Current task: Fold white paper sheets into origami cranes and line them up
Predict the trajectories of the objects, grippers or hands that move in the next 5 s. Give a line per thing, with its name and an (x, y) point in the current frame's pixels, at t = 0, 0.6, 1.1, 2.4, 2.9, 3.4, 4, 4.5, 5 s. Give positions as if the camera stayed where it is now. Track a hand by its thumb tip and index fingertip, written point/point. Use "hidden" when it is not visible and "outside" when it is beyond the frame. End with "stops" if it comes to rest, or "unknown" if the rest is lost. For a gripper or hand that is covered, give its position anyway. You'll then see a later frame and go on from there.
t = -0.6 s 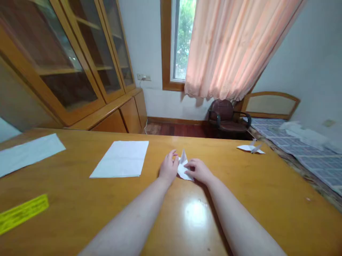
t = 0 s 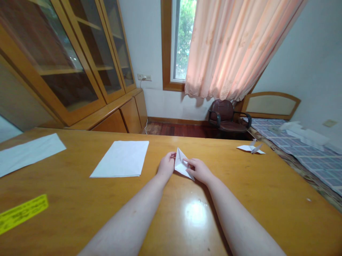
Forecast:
partly folded white origami paper: (182, 165) (182, 166) (183, 163) (184, 160) (186, 157) (185, 157) (186, 161) (183, 161) (182, 162)
left hand: (173, 159)/(177, 154) (175, 163)/(180, 159) (176, 163)/(181, 159) (179, 161)/(182, 159) (184, 167)/(186, 159) (185, 167)/(184, 153) (182, 165)/(181, 152) (177, 163)/(177, 153) (175, 162)/(175, 154)
right hand: (188, 170)/(183, 161) (186, 172)/(182, 163) (186, 171)/(183, 162) (184, 169)/(183, 165) (183, 167)/(182, 164) (185, 165)/(184, 168) (187, 164)/(187, 167) (187, 168)/(187, 167) (186, 169)/(184, 168)

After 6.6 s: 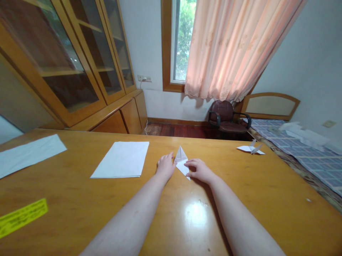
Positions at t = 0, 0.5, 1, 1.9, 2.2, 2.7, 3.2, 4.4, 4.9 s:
partly folded white origami paper: (182, 162) (182, 166) (183, 166) (185, 170) (184, 171) (184, 171) (184, 170) (183, 168) (180, 168)
left hand: (176, 163)/(173, 153) (177, 164)/(179, 161) (181, 168)/(183, 162) (185, 171)/(184, 159) (178, 165)/(177, 156) (178, 164)/(176, 154) unknown

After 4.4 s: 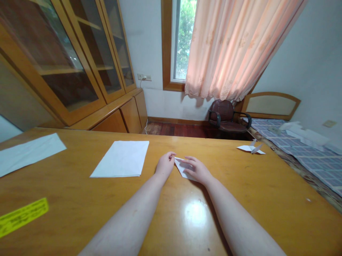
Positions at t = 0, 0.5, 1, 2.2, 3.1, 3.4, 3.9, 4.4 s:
left hand: (173, 157)/(176, 155) (171, 157)/(172, 154) (173, 158)/(172, 148) (181, 161)/(180, 153) (184, 168)/(186, 165) (185, 169)/(185, 172) (179, 166)/(183, 160) (185, 173)/(188, 170)
right hand: (185, 170)/(182, 162) (184, 174)/(179, 167) (187, 168)/(180, 163) (187, 164)/(187, 164) (186, 166)/(182, 163) (186, 168)/(183, 163) (193, 163)/(190, 154) (189, 164)/(185, 160)

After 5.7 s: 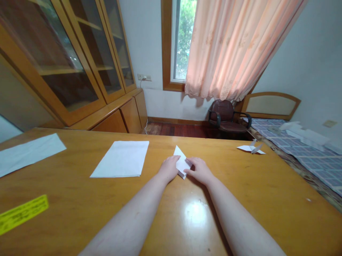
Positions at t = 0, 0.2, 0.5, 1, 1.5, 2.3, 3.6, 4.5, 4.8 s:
partly folded white origami paper: (181, 163) (181, 163) (184, 166) (187, 168) (186, 165) (185, 166) (183, 164) (185, 162) (184, 161)
left hand: (177, 166)/(181, 158) (173, 164)/(178, 157) (177, 164)/(181, 160) (184, 168)/(186, 167) (179, 161)/(180, 163) (179, 163)/(180, 162) (180, 161)/(181, 155) (184, 167)/(186, 158) (183, 166)/(185, 161)
right hand: (185, 171)/(186, 160) (183, 175)/(183, 161) (190, 167)/(186, 161) (192, 163)/(190, 164) (194, 159)/(195, 163) (193, 159)/(192, 166) (187, 170)/(185, 165) stops

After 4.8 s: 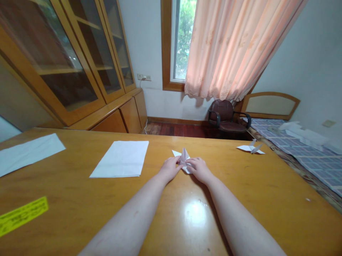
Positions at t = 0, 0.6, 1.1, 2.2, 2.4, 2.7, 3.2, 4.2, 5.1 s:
partly folded white origami paper: (184, 161) (181, 161) (181, 162) (177, 162) (178, 163) (181, 168) (183, 169) stops
left hand: (183, 166)/(184, 161) (180, 165)/(181, 162) (180, 166)/(178, 165) (175, 162)/(171, 160) (175, 162)/(172, 159) (179, 166)/(178, 163) (182, 170)/(181, 161) (181, 167)/(180, 164) (185, 172)/(184, 159)
right hand: (187, 167)/(184, 163) (187, 170)/(184, 162) (186, 172)/(181, 166) (184, 178)/(181, 166) (184, 184)/(183, 160) (187, 166)/(185, 162) (187, 167)/(189, 168) (186, 167)/(185, 166) (187, 169)/(181, 160)

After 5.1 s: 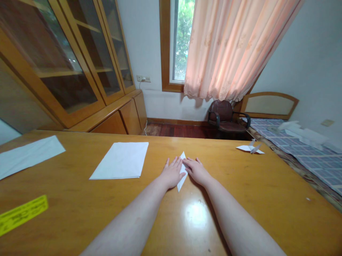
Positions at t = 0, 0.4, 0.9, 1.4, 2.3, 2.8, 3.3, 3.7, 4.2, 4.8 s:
left hand: (185, 173)/(184, 160) (186, 175)/(182, 161) (189, 179)/(185, 164) (188, 175)/(185, 161) (179, 166)/(180, 157) (178, 165)/(180, 164) (178, 164)/(181, 164) (176, 165)/(181, 165) (180, 166)/(181, 163) (180, 166)/(180, 161)
right hand: (187, 170)/(181, 161) (185, 171)/(181, 161) (188, 165)/(189, 157) (187, 167)/(187, 158) (187, 169)/(189, 156) (190, 165)/(189, 165) (194, 165)/(189, 163) (195, 165)/(189, 165) (190, 166)/(189, 160) (189, 166)/(189, 161)

